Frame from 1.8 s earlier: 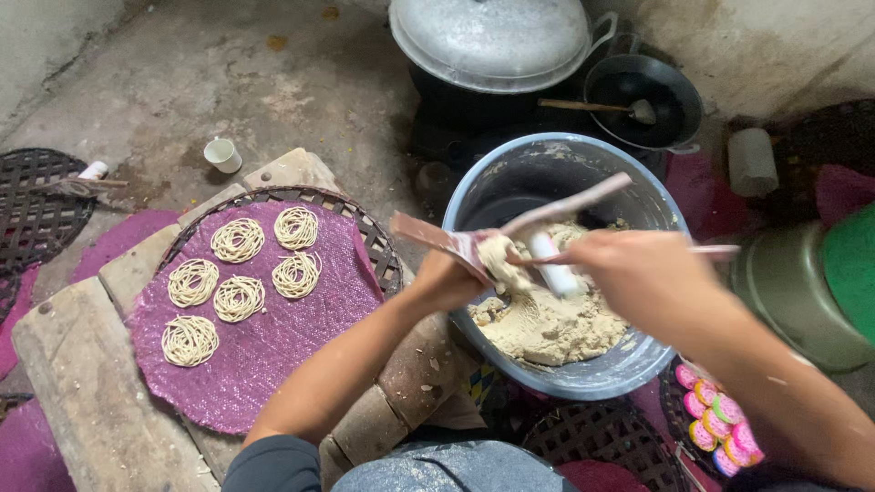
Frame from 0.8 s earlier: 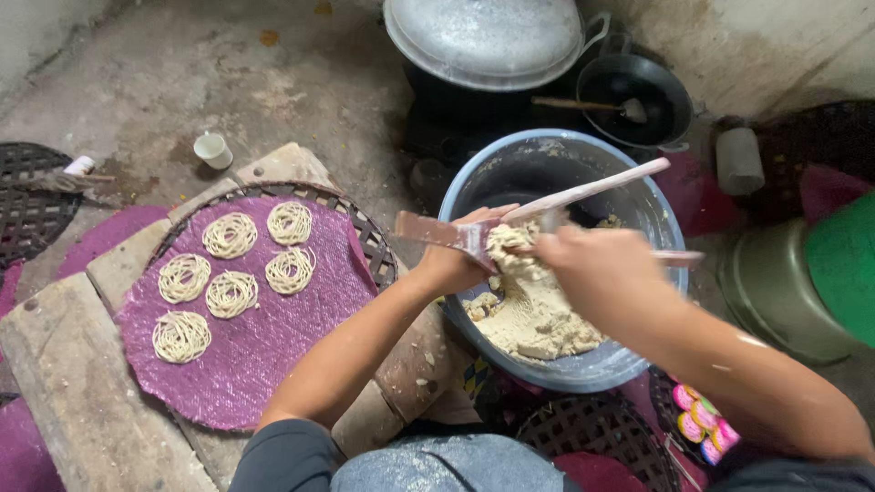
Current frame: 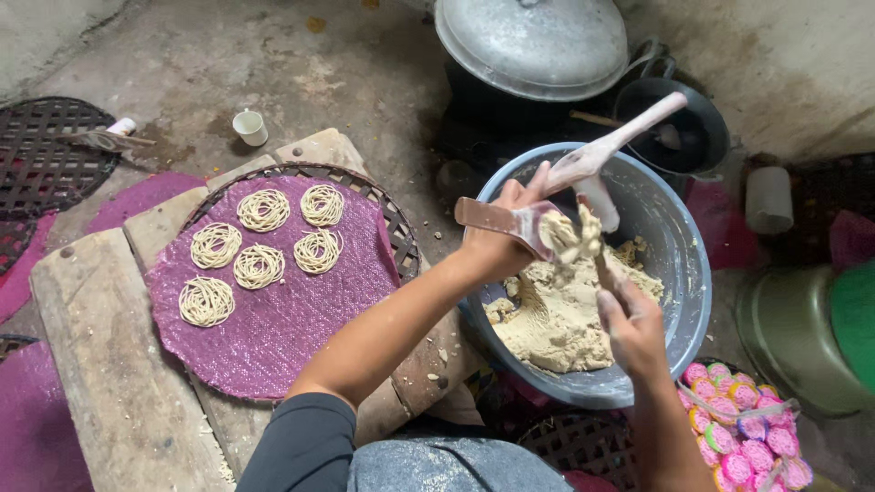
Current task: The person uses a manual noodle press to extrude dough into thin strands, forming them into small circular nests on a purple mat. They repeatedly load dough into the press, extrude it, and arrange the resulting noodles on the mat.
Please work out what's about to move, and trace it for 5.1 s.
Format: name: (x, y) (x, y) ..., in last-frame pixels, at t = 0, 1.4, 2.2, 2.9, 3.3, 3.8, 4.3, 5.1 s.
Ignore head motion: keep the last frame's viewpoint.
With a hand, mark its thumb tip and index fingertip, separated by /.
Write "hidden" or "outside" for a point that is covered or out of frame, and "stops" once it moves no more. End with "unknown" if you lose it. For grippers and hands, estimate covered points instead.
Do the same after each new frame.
wooden noodle press: (550, 221) (244, 348) (192, 320) (199, 272) (214, 267) (202, 260) (251, 254) (335, 218)
wooden dough spatula: (602, 267) (530, 332) (530, 332) (530, 332) (530, 332) (530, 332) (530, 332) hidden
left hand: (546, 244)/(547, 176) (281, 358)/(276, 334) outside/(16, 232) outside (12, 261)/(39, 258) outside/(15, 244) (134, 284)/(191, 270) (223, 345)/(218, 322)
right hand: (598, 295)/(593, 270) (273, 355)/(226, 342) (296, 267)/(314, 326) (265, 247)/(299, 253) (276, 246)/(308, 254) (262, 243)/(293, 258) (281, 250)/(296, 262) (370, 244)/(339, 259)

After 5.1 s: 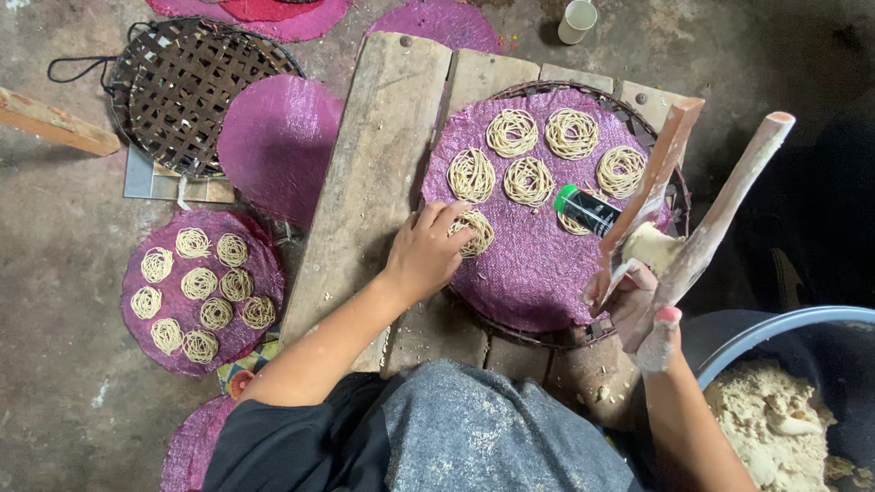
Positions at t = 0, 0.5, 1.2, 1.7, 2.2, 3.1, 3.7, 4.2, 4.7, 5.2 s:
wooden noodle press: (656, 249) (652, 256) (661, 258) (659, 259) (659, 260) (672, 262) (749, 239) (738, 232) (674, 218) (551, 223)
round purple mat with noodle nests: (541, 210) (541, 210) (541, 210) (541, 210) (541, 210) (541, 210) (541, 210) (547, 210) (520, 223) (521, 230)
dark woven bamboo tray: (558, 216) (558, 216) (558, 216) (558, 216) (558, 216) (558, 216) (558, 216) (554, 215) (527, 239) (528, 247)
left hand: (455, 253)/(470, 234) (458, 254)/(475, 238) (479, 287)/(477, 273) (483, 267)/(477, 264) (515, 241)/(502, 248) (553, 227)/(554, 223) (822, 438)/outside (488, 335)/(494, 315) (404, 264)/(418, 254) (429, 100)/(467, 121)
right hand: (682, 317)/(606, 274) (679, 325)/(604, 273) (687, 331)/(611, 270) (688, 334)/(607, 279) (689, 334)/(606, 280) (701, 340)/(610, 277) (758, 285)/(660, 239) (757, 305)/(660, 244) (697, 280)/(625, 254) (611, 233)/(594, 264)

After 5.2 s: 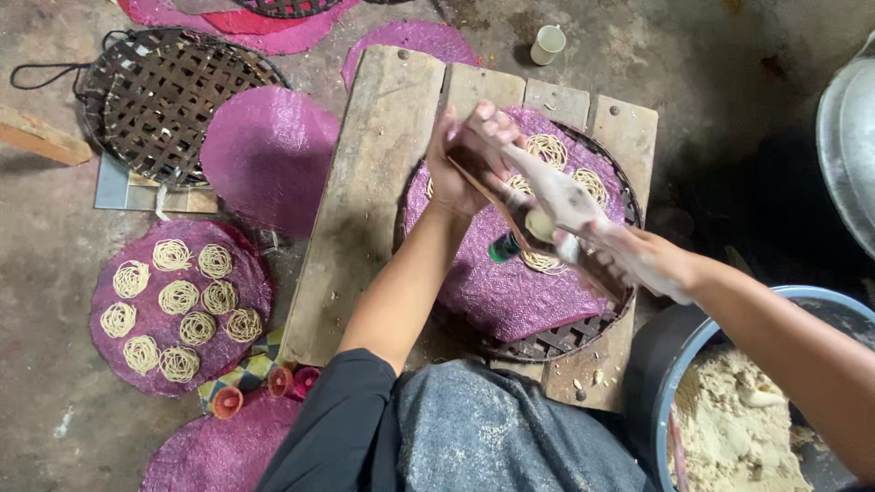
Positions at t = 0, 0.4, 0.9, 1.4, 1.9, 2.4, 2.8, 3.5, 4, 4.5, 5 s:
wooden noodle press: (550, 215) (523, 208) (527, 202) (544, 184) (561, 177) (561, 209) (472, 211) (460, 212) (476, 192) (541, 187) (583, 209)
left hand: (444, 102)/(479, 121) (415, 103)/(448, 117) (416, 103)/(450, 116) (466, 108)/(510, 134) (457, 214)/(475, 179) (439, 164)/(467, 141) (329, 132)/(372, 152) (320, 143)/(362, 164) (383, 147)/(443, 176) (409, 250)/(423, 226) (426, 274)/(432, 234)
right hand: (601, 223)/(583, 256) (556, 222)/(555, 263) (560, 216)/(562, 252) (579, 203)/(569, 220) (592, 205)/(580, 190) (602, 236)/(568, 250) (512, 224)/(513, 245) (496, 222)/(506, 242) (511, 205)/(507, 190) (579, 220)/(543, 227) (612, 248)/(588, 223)

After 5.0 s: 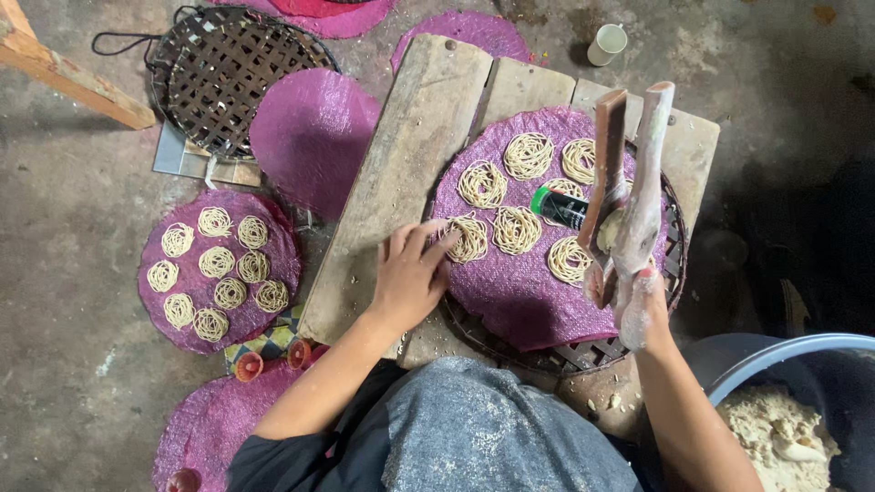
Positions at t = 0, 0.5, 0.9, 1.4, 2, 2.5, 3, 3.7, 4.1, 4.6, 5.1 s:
wooden noodle press: (621, 225) (621, 228) (627, 229) (617, 220) (510, 224) (501, 219) (506, 202) (527, 177) (603, 216) (659, 227) (649, 230)
noodle nest: (465, 238) (474, 247) (481, 251) (769, 394) hidden hidden hidden hidden hidden hidden hidden
left hand: (444, 273)/(455, 234) (463, 260)/(477, 220) (483, 259)/(481, 238) (686, 385)/(775, 369) (387, 118)/(426, 148) (377, 132)/(413, 159) (382, 126)/(417, 148) (451, 186)/(462, 175) (439, 277)/(421, 257) (435, 234)/(421, 227) (457, 260)/(476, 239)
right hand: (648, 271)/(625, 241) (651, 271)/(619, 240) (657, 272)/(619, 238) (640, 259)/(605, 272) (556, 234)/(547, 276) (535, 225)/(550, 251) (546, 212)/(550, 224) (559, 203)/(554, 191) (639, 259)/(596, 262) (687, 269)/(642, 249) (682, 272)/(628, 256)

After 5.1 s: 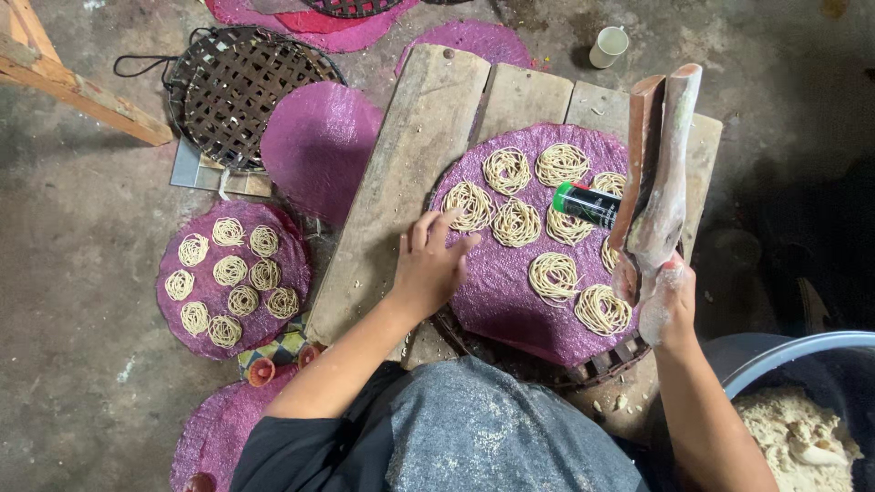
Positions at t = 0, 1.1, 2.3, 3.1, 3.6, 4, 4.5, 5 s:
wooden noodle press: (647, 225) (626, 223) (497, 330) (820, 446) (805, 465) (765, 416) (762, 436) (749, 429)
round purple mat with noodle nests: (543, 243) (541, 266) stops
dark woven bamboo tray: (545, 257) (540, 286) stops
left hand: (457, 261)/(475, 241) (452, 253)/(461, 224) (450, 358)/(491, 343) (796, 472)/(851, 444) (768, 491)/(851, 426) (754, 455)/(809, 396) (756, 474)/(819, 419) (752, 470)/(805, 416)
right hand: (680, 267)/(628, 253) (637, 276)/(607, 257) (687, 338)/(673, 332) outside (859, 471)/outside outside (682, 446)/(689, 419) (652, 429)/(656, 424)

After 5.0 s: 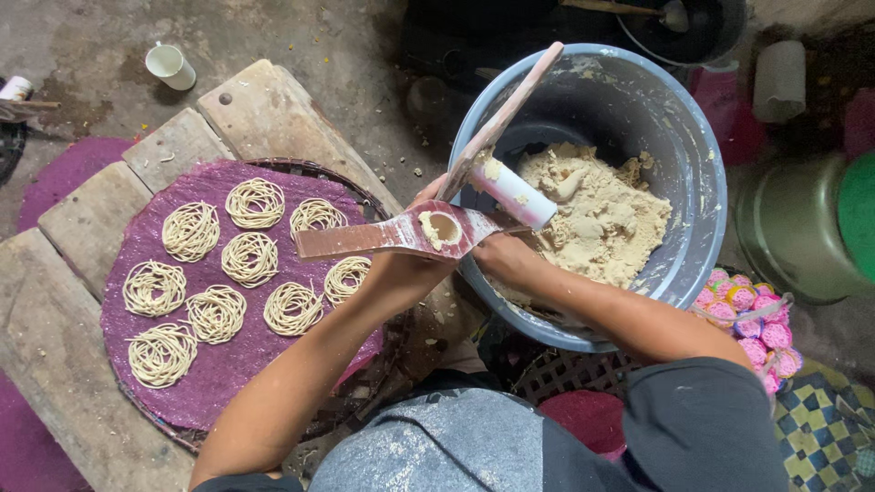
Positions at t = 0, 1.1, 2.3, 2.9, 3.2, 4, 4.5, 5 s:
wooden noodle press: (442, 225) (449, 193) (439, 167) (299, 192) (254, 277) (187, 334) (191, 327) (245, 283)
rolled log of dough: hidden hidden hidden (486, 187) (338, 187) (130, 386) (138, 378) (231, 298)
left hand: (470, 247)/(453, 178) (476, 222)/(453, 169) (471, 200)/(460, 165) (330, 209)/(317, 189) (276, 281)/(241, 249) (228, 338)/(157, 307) (236, 332)/(120, 294) (288, 320)/(286, 294)
right hand: (477, 260)/(478, 253) (444, 162)/(430, 160) (417, 110)/(402, 117) (492, 188)/(483, 180) (359, 192)/(342, 75) (164, 381)/(112, 391) (187, 401)/(131, 396) (433, 214)/(412, 168)

